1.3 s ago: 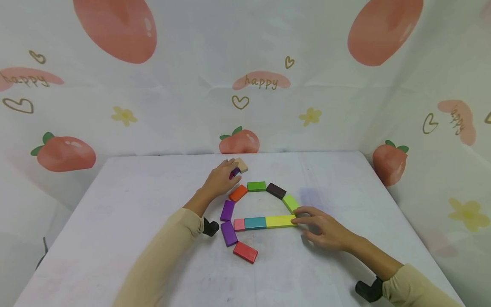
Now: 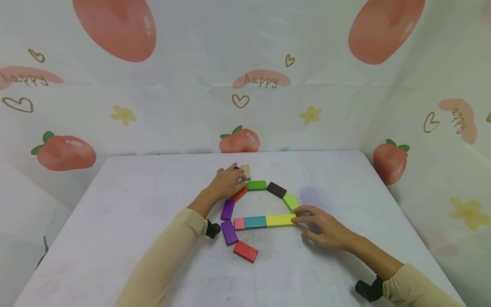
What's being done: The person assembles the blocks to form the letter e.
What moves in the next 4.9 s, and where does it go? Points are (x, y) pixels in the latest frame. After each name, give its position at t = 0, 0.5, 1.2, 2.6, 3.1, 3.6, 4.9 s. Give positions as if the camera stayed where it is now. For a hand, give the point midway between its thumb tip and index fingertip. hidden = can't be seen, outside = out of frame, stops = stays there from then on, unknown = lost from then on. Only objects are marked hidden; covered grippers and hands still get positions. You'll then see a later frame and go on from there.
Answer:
natural wood rectangular block: (245, 171) (244, 173) (245, 173) (240, 170) (250, 186) (269, 219) (270, 257)
left hand: (244, 182) (241, 180) (241, 177) (234, 167) (244, 184) (262, 216) (266, 255)

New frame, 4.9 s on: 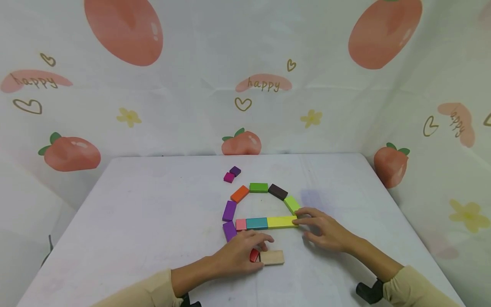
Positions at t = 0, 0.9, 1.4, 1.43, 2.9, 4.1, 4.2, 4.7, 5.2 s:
small magenta square block: (229, 177) (229, 177) (229, 177) (229, 177) (229, 177) (229, 176) (229, 176) (247, 186) (277, 218)
left hand: (267, 256) (266, 254) (266, 255) (266, 255) (222, 172) (223, 172) (224, 171) (242, 183) (275, 212)

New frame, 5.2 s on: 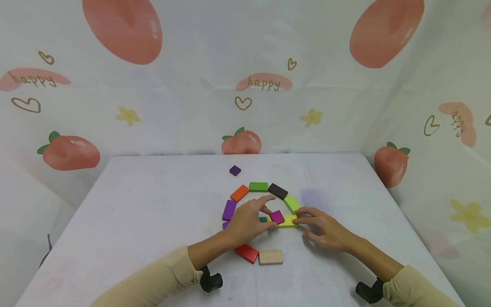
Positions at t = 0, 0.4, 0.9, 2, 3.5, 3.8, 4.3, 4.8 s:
small magenta square block: (277, 217) (288, 236) (293, 252) (290, 255) stops
left hand: (275, 212) (286, 230) (293, 248) (292, 254) (241, 172) (230, 166) stops

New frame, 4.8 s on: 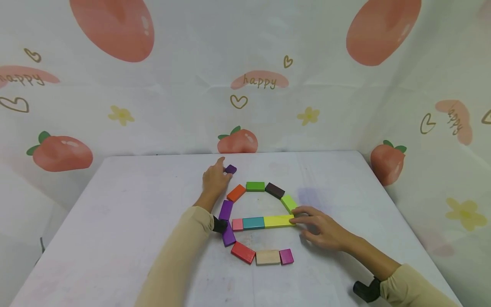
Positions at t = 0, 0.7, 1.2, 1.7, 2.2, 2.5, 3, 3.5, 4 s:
small dark purple square block: (231, 170) (230, 169) (232, 169) (257, 186) (293, 234) (300, 248) (301, 259) stops
left hand: (224, 165) (225, 165) (227, 165) (253, 183) (292, 229) (300, 242) (303, 253) stops

